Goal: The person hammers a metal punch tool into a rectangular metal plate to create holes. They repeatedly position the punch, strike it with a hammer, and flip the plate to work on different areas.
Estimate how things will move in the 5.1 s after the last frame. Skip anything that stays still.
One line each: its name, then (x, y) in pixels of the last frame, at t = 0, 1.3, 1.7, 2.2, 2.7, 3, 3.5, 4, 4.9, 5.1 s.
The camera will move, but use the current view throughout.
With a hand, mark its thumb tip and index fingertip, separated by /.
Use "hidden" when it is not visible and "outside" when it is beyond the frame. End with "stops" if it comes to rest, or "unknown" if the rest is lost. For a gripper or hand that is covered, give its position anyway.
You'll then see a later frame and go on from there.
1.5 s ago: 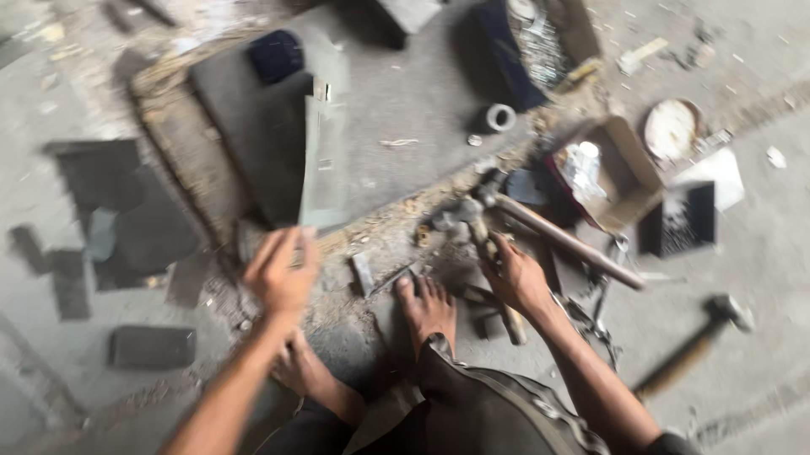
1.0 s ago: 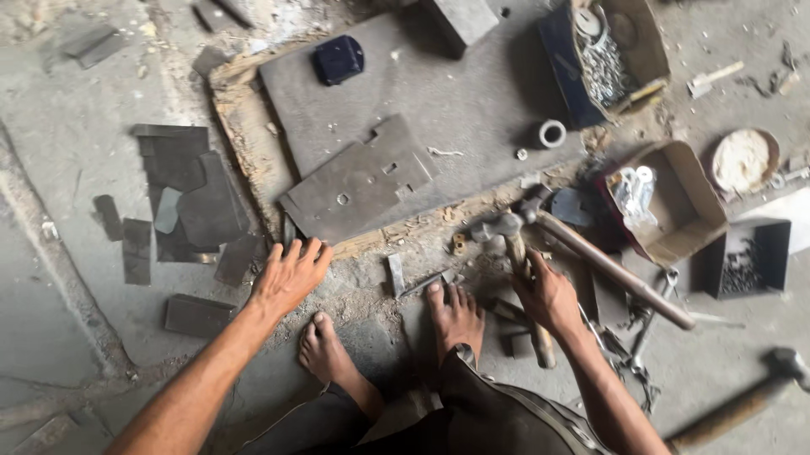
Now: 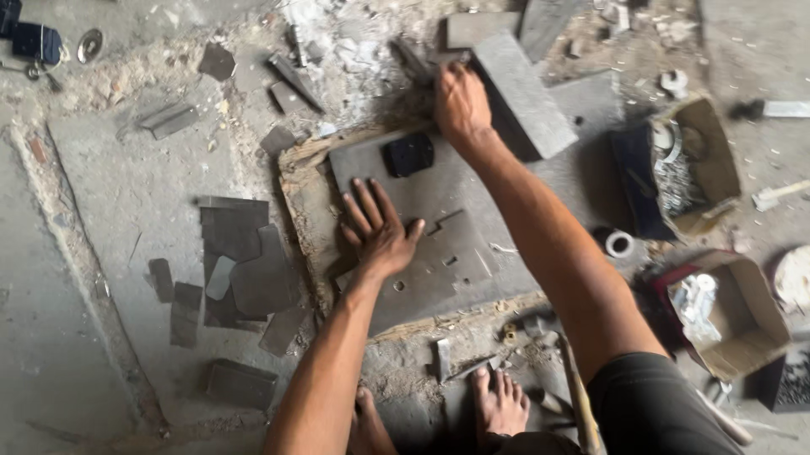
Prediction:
rectangular metal plate with cutouts: (424, 272) (397, 236) (372, 183) (406, 209) (417, 214) (417, 214) (417, 214) (417, 214) (419, 210) (413, 204)
slim steel punch: hidden hidden hidden hidden hidden hidden hidden (624, 422) (333, 245) (324, 246)
small hollow metal die: hidden (487, 284) (444, 218) hidden hidden hidden hidden hidden hidden (453, 233)
left hand: (426, 218)/(373, 180) (361, 283)/(331, 279) (307, 255)/(309, 250) (348, 252)/(344, 243) (335, 257)/(329, 246) (500, 296)/(509, 285) (541, 337)/(548, 330) (574, 400)/(599, 385) (353, 257)/(344, 248) (356, 257)/(345, 248)
right hand: (448, 87)/(445, 70) (480, 286)/(485, 273) (457, 223)/(455, 207) (489, 227)/(493, 209) (540, 316)/(541, 315) (596, 433)/(607, 425) (637, 406)/(648, 396) (703, 430)/(709, 420) (484, 232)/(495, 204) (474, 223)/(483, 197)

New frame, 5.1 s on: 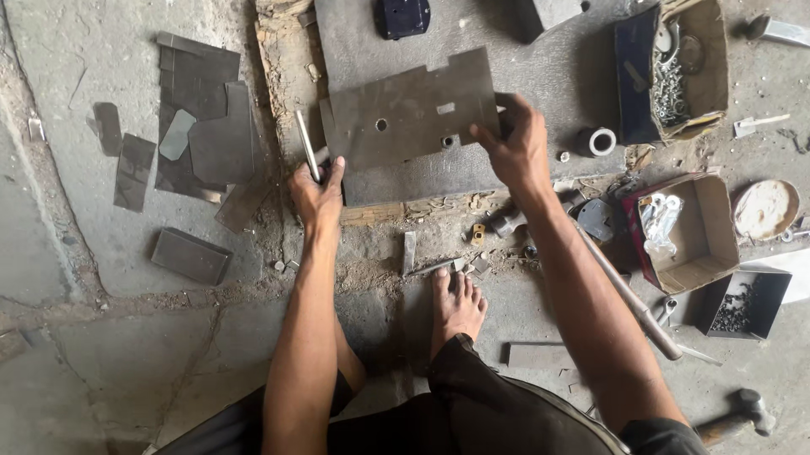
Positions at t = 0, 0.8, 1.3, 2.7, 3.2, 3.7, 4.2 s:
rectangular metal plate with cutouts: (409, 110) (408, 124) (410, 120) (401, 129) stops
ball-peen hammer with yellowish handle: (509, 225) (509, 225) (509, 225) (586, 256) (572, 207) (697, 285) (572, 211)
slim steel punch: (308, 148) (285, 159) (383, 127) (471, 140) (462, 148) stops
left hand: (342, 163)/(331, 154) (310, 147)/(308, 136) (397, 125)/(359, 99) (454, 135)/(472, 128) (452, 143)/(469, 126) (455, 145)/(474, 138) (449, 147)/(467, 138)
right hand: (472, 130)/(485, 105) (474, 149)/(494, 113) (476, 147)/(496, 112) (573, 317)/(593, 264) (607, 296)/(639, 231) (643, 328)/(682, 283) (600, 300)/(618, 248)

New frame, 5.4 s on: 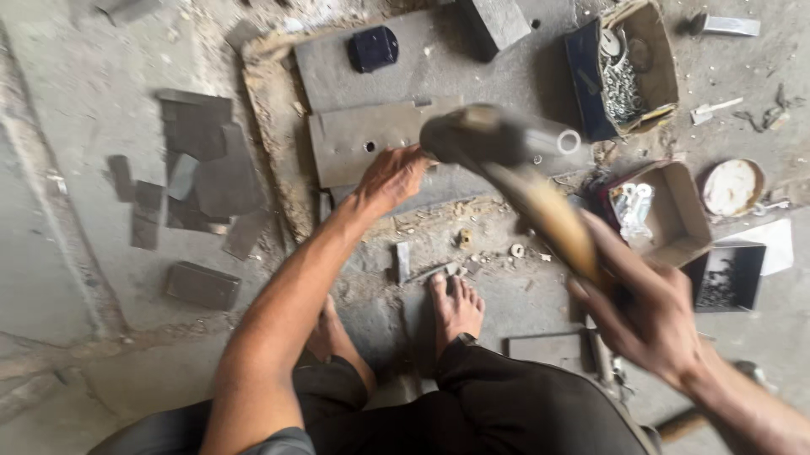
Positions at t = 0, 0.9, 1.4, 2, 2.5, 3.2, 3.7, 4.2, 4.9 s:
rectangular metal plate with cutouts: (377, 139) (372, 127) (365, 122) (398, 186) (395, 183) (400, 175) stops
ball-peen hammer with yellowish handle: (538, 202) (522, 242) (511, 282) stops
slim steel punch: (430, 154) (414, 118) (273, 145) (306, 177) (305, 175) (307, 140) (300, 155) (288, 152) (365, 143)
left hand: (429, 152)/(433, 154) (411, 122)/(416, 109) (290, 152)/(290, 153) (317, 180)/(319, 201) (313, 178)/(316, 195) (311, 155)/(298, 153) (324, 169)/(321, 179) (308, 149)/(309, 142) (377, 143)/(351, 124)
right hand: (566, 274)/(580, 209) (523, 298)/(539, 257) (476, 139)/(485, 119) (461, 165)/(469, 168) (460, 161)/(468, 161) (462, 154)/(469, 156) stops

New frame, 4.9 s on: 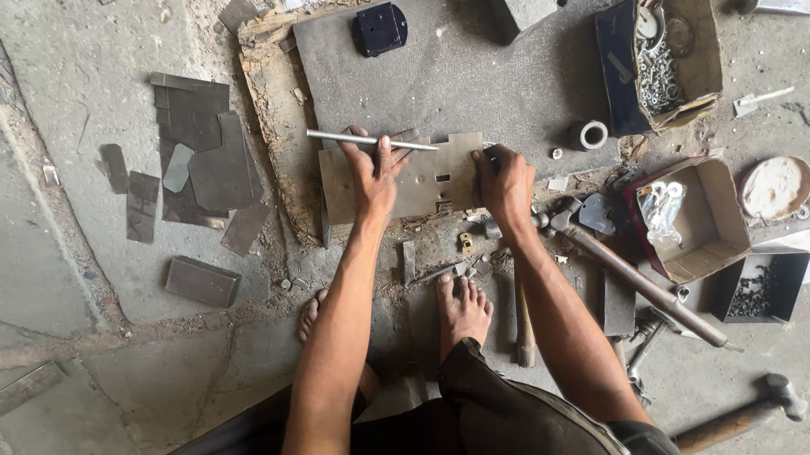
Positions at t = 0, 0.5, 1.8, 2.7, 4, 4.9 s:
rectangular metal plate with cutouts: (405, 178) (404, 180) (380, 211) stops
ball-peen hammer with yellowish handle: (524, 303) (524, 303) (725, 330) (566, 259) (534, 259) (486, 360)
slim steel punch: (371, 140) (445, 131) (452, 155) (448, 148) (447, 146) (266, 178)
left hand: (383, 140)/(356, 120) (445, 139)/(443, 122) (440, 153)/(455, 143) (437, 145)/(448, 138) (436, 154)/(444, 142) (290, 175)/(280, 165)
right hand: (480, 149)/(481, 159) (490, 167)/(496, 159) (578, 318)/(604, 256) (557, 292)/(569, 233) (542, 303)/(560, 264) (518, 295)/(529, 283)

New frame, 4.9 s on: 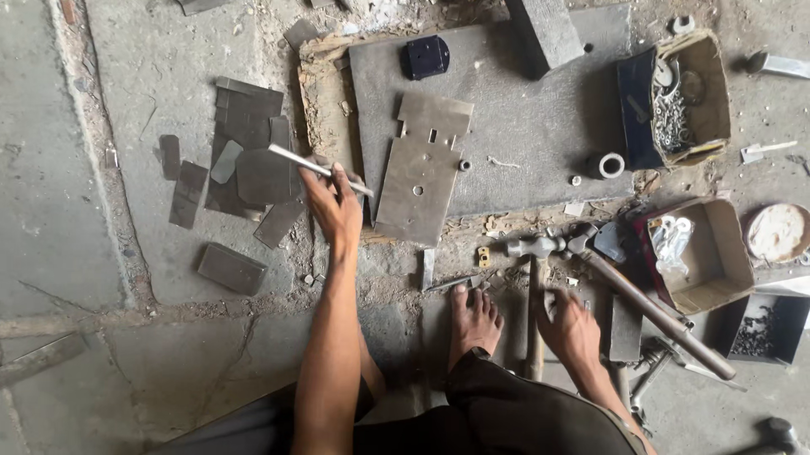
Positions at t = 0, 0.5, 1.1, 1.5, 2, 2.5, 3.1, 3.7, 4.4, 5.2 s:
rectangular metal plate with cutouts: (424, 168) (426, 160) (466, 151) stops
ball-peen hammer with yellowish handle: (538, 303) (538, 303) (538, 303) (538, 303) (538, 303) (539, 283) (592, 268) (763, 272) (570, 220) (593, 231)
slim steel punch: (320, 171) (376, 194) (443, 202) (441, 214) (392, 163) (431, 140) (481, 153) (482, 160) (484, 156) (482, 164)
left hand: (341, 171)/(334, 161) (380, 205)/(375, 209) (449, 212)/(445, 234) (445, 223)/(443, 239) (409, 164)/(399, 152) (447, 150)/(443, 131) (472, 153)/(482, 145) (475, 160)/(485, 159) (474, 161)/(485, 150) (471, 163)/(484, 152)
right hand: (535, 303)/(546, 293) (444, 231)/(442, 226) (528, 202)/(512, 207) (502, 226)/(497, 224) (503, 227)/(497, 224) (526, 324)/(549, 302) (591, 330)/(615, 287) (640, 315)/(664, 271) (611, 305)/(621, 272) (602, 298)/(606, 242)

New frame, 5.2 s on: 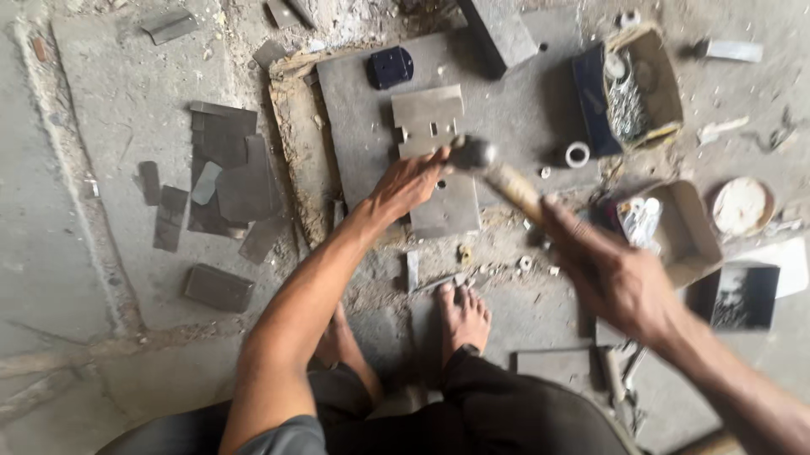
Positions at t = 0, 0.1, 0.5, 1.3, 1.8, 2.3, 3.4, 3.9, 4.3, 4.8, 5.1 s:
rectangular metal plate with cutouts: (435, 155) (435, 155) (416, 159) (396, 163) (400, 141) (427, 160) (420, 144) (414, 145) (420, 149) stops
ball-peen hammer with yellowish handle: (516, 192) (538, 194) (535, 306) (498, 278) (498, 278) (498, 278) (498, 278) (498, 278) (498, 278) (518, 303) outside
slim steel punch: (448, 157) (451, 160) (413, 168) (347, 222) (353, 213) (400, 230) (376, 176) (370, 176) (436, 171) (446, 184) (449, 193)
left hand: (437, 157)/(449, 145) (440, 157)/(449, 154) (410, 168)/(414, 164) (356, 225)/(350, 241) (371, 202)/(372, 222) (413, 231)/(415, 251) (377, 174)/(353, 163) (376, 174)/(352, 159) (426, 170)/(433, 169) (436, 179)/(444, 179) (435, 186)/(446, 184)
right hand: (569, 271)/(566, 217) (564, 263)/(569, 203) (528, 344)/(541, 310) (434, 232)/(431, 229) (438, 170)/(433, 159) (470, 216)/(469, 209) (457, 204)/(465, 193) (454, 205)/(461, 194) (482, 230)/(487, 211) (546, 328)/(558, 294) (587, 326)/(597, 282)

